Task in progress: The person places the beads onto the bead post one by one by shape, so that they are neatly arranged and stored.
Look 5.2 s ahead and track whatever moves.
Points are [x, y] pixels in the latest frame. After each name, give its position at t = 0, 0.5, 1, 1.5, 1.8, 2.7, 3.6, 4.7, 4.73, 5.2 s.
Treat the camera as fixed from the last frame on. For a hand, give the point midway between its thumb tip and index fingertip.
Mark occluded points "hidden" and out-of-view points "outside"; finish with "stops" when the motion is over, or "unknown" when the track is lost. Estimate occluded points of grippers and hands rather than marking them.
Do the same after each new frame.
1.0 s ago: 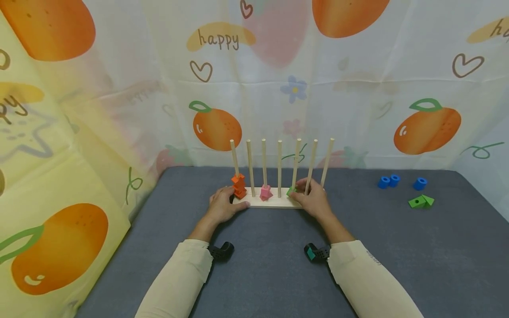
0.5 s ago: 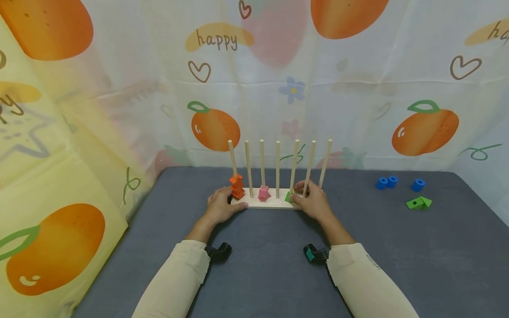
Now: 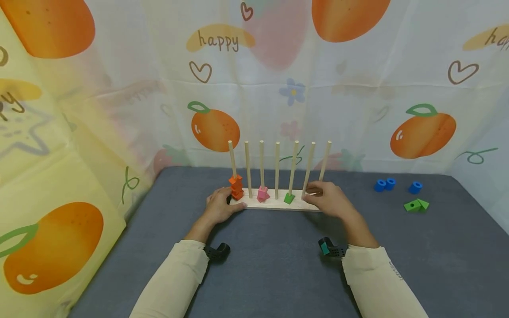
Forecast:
green rectangular bead: [423, 204] [423, 204] [423, 204] [423, 204] [423, 204] [423, 207] [401, 170] [342, 137] [340, 136] [312, 135]
right hand: [299, 191] [319, 177] [381, 173] [420, 180] [421, 191] [416, 203] [397, 169] [337, 137] [334, 136] [306, 132]

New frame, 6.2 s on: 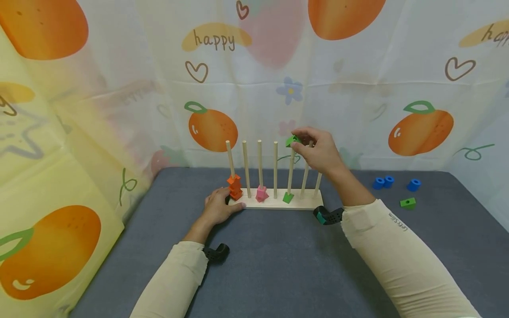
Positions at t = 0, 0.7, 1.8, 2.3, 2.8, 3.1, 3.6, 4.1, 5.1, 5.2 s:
green rectangular bead: [293, 140] [290, 152] [288, 179] [287, 192] stops
right hand: [287, 139] [288, 146] [286, 175] [287, 180] [294, 177] [303, 173] [331, 174] [390, 169] [409, 193] [407, 196]

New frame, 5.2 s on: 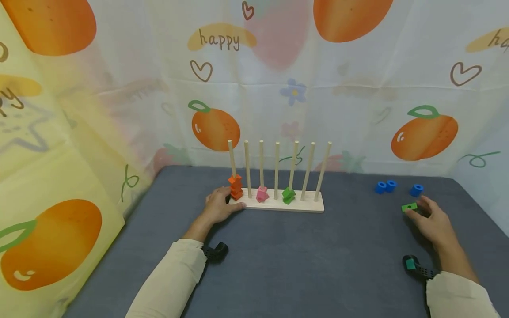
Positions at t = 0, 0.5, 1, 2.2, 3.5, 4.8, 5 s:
green rectangular bead: [410, 208] [406, 209] [412, 198] [386, 167] [308, 131] [292, 153] [291, 158]
right hand: [409, 200] [402, 206] [401, 194] [377, 165] [302, 132] [292, 146] [291, 152]

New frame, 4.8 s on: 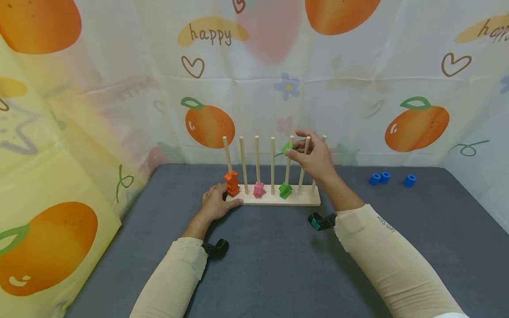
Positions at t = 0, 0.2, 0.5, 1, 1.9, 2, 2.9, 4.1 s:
green rectangular bead: [287, 148] [286, 154] [286, 163] [285, 177] [286, 183] stops
right hand: [287, 142] [286, 147] [285, 157] [283, 168] [292, 178] [296, 177] [373, 153] [403, 175]

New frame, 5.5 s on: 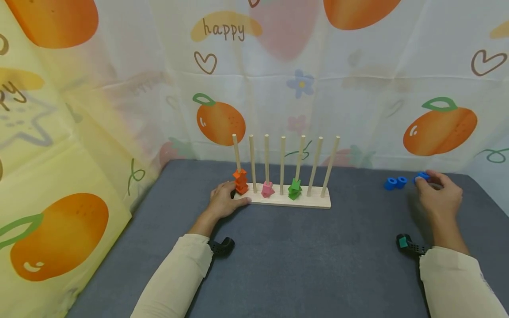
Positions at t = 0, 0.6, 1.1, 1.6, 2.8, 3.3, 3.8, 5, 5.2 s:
blue cylindrical bead: [422, 178] [421, 154] [403, 132] [366, 124] [337, 143] [333, 158] [329, 172] [323, 193] [323, 194]
right hand: [415, 174] [414, 150] [398, 129] [360, 121] [327, 142] [322, 157] [320, 170] [321, 186] [327, 179]

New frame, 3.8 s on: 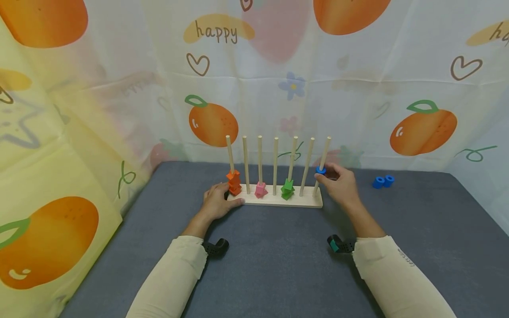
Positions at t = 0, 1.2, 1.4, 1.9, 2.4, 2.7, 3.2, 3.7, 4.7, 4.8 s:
blue cylindrical bead: [321, 172] [315, 192] stops
blue cylindrical bead: [389, 181] [389, 181] [389, 181] [389, 181] [389, 181] [389, 181] [386, 182] [392, 180] [382, 153] [378, 149]
right hand: [312, 170] [313, 186] [318, 179] [357, 159] [399, 157] [388, 167] [378, 182] [382, 178] [372, 151] [368, 147]

